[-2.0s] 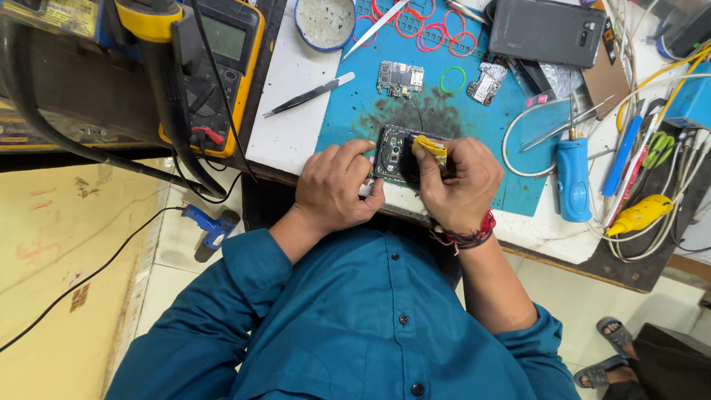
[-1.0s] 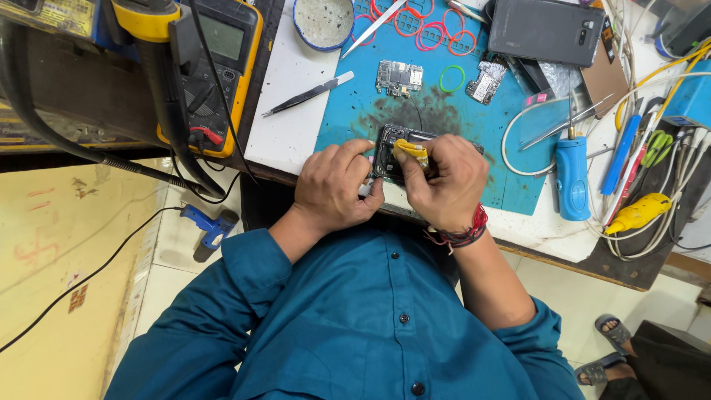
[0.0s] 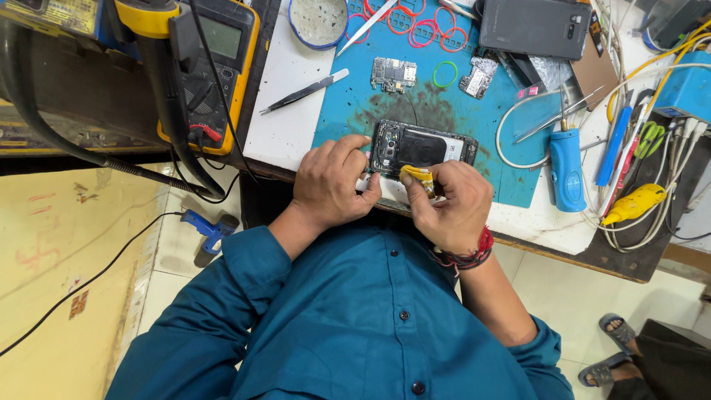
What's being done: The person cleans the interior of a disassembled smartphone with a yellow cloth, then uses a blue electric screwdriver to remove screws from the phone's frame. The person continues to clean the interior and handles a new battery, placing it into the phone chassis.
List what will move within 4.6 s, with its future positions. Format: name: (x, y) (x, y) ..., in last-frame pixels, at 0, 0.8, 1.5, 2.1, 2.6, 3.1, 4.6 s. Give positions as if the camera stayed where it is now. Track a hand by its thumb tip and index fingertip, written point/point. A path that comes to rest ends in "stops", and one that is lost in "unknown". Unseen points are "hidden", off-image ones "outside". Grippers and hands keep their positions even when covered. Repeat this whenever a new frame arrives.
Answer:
yellow glue tube: (418, 176) (470, 143) (466, 143) (488, 178) (450, 189) (461, 184) (490, 187)
right hand: (409, 177)/(426, 181) (462, 139)/(476, 154) (456, 138)/(471, 154) (480, 178)/(485, 184) (439, 185)/(454, 191) (450, 178)/(466, 188) (480, 182)/(490, 191)

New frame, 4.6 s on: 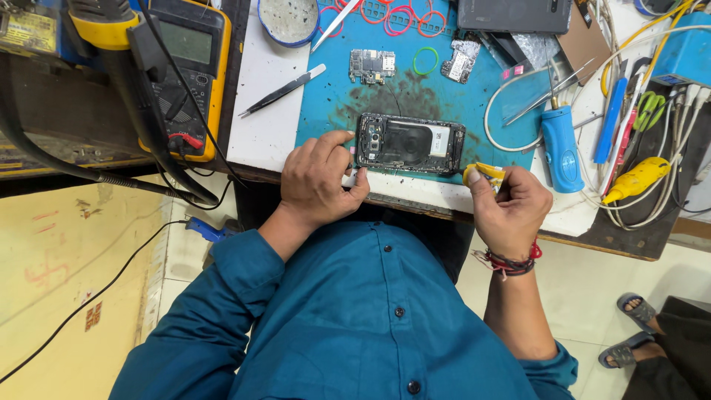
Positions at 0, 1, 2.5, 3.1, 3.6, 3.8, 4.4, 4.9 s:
yellow glue tube: (484, 173) (491, 136) (410, 185) (410, 190) (410, 192) (410, 191) (412, 193) (410, 200)
left hand: (362, 170)/(343, 168) (361, 168)/(342, 165) (341, 153)/(377, 149) (344, 153)/(378, 151) (344, 153)/(379, 151) (350, 153)/(383, 153) (345, 153)/(380, 153) (349, 154)/(383, 146)
right hand: (473, 169)/(485, 178) (481, 131)/(494, 148) (406, 195)/(410, 177) (406, 196)/(407, 178) (406, 197)/(407, 178) (405, 198)/(409, 179) (407, 199)/(411, 179) (402, 206)/(413, 187)

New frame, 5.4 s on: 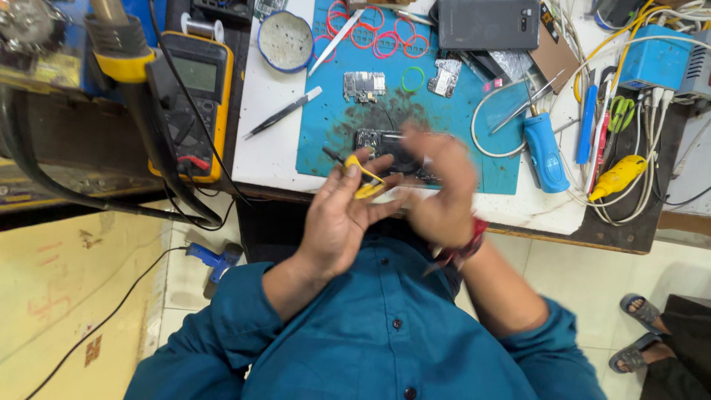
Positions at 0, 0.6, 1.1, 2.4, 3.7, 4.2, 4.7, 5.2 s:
yellow glue tube: (362, 178) (324, 69) stops
black phone back cover: (489, 23) (517, 34) (428, 155) (400, 156) stops
left hand: (348, 169)/(368, 153) (330, 154)/(314, 114) (393, 194)/(395, 107) (369, 190)/(355, 102) (362, 186)/(366, 109) (364, 186)/(371, 118) (364, 193)/(375, 124) (373, 210)/(362, 136)
right hand: (387, 182)/(406, 135) (510, 20)/outside (461, 164)/(451, 157) (412, 193)/(407, 145) (428, 187)/(427, 145) (439, 190)/(438, 146) (425, 192)/(431, 156) (430, 192)/(460, 148)

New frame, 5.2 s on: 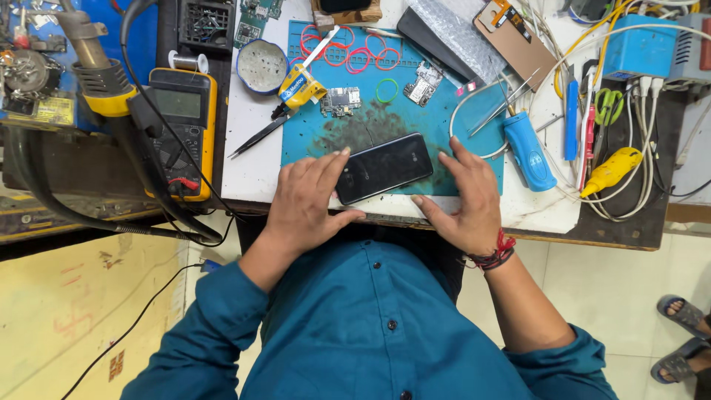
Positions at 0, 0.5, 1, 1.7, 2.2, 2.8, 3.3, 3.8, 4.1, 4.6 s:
black smartphone chassis: (382, 169) (376, 176) (385, 158) (394, 164) (397, 163) (403, 168) (402, 162) (404, 166) (399, 166) (395, 159)
replacement phone screen with printed film and pink backing: hidden hidden (385, 157) (393, 160) (394, 160) (398, 156) (407, 136) (401, 140) (425, 137) (456, 142)
left hand: (363, 219)/(345, 148) (356, 218)/(345, 179) (348, 180)/(341, 140) (382, 155)/(383, 135) (386, 190)/(376, 131) (387, 187)/(379, 132) (387, 160)/(376, 142) (391, 169)/(382, 153) (395, 187)/(380, 125) (395, 193)/(380, 134)
right hand: (419, 198)/(443, 153) (390, 207)/(388, 174) (387, 174)/(380, 161) (441, 180)/(448, 164) (438, 160)/(449, 142) (451, 156)/(454, 143) (459, 158)/(457, 149) (438, 131)/(449, 113) (473, 131)/(482, 115) (512, 142)/(510, 132)

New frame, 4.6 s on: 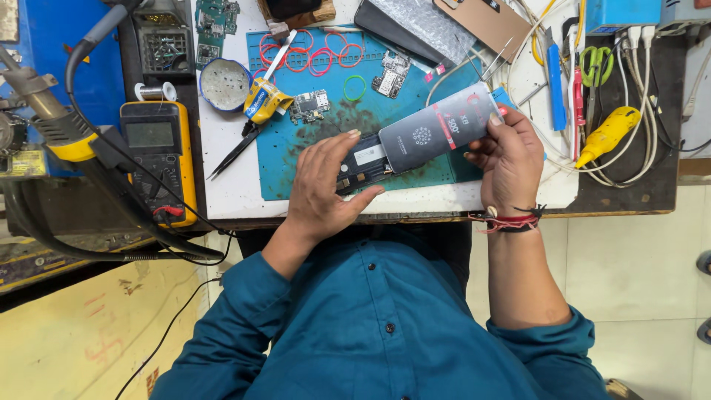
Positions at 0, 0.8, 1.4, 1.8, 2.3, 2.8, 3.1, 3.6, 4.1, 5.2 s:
replacement phone screen with printed film and pink backing: (440, 128) (331, 191) (338, 205) (345, 201) (347, 206) (349, 210) (351, 208) (353, 198) (403, 127) (414, 91)
left hand: (380, 191)/(354, 134) (360, 216)/(333, 153) (361, 225)/(342, 175) (370, 216)/(346, 172) (374, 214)/(348, 171) (375, 220)/(351, 175) (374, 218)/(357, 174) (381, 207)/(355, 159) (415, 166)/(387, 86) (264, 156)/(263, 152)
right hand: (497, 120)/(495, 110) (390, 188)/(385, 173) (360, 212)/(360, 186) (355, 215)/(374, 171) (356, 223)/(368, 185) (360, 224)/(372, 186) (363, 222)/(375, 185) (440, 231)/(450, 212) (564, 166)/(656, 149) (459, 174)/(486, 153)

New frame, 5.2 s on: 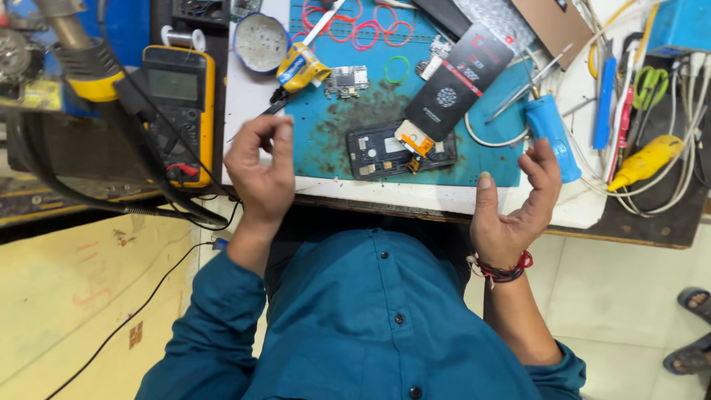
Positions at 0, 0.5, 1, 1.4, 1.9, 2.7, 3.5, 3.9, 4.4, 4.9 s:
blue electric screwdriver: (552, 138) (552, 138) (549, 131) (552, 186) (429, 232) (419, 232) stops
left hand: (288, 125)/(288, 121) (373, 179)/(348, 117) (368, 182)/(349, 108) (383, 195)/(354, 123) (379, 203)/(351, 118) stops
right hand: (485, 176)/(519, 159) (426, 188)/(436, 173) (528, 134)/(574, 104) (537, 181)/(562, 161) (410, 237)/(430, 211) (401, 235)/(418, 210) (400, 228)/(418, 207) stops

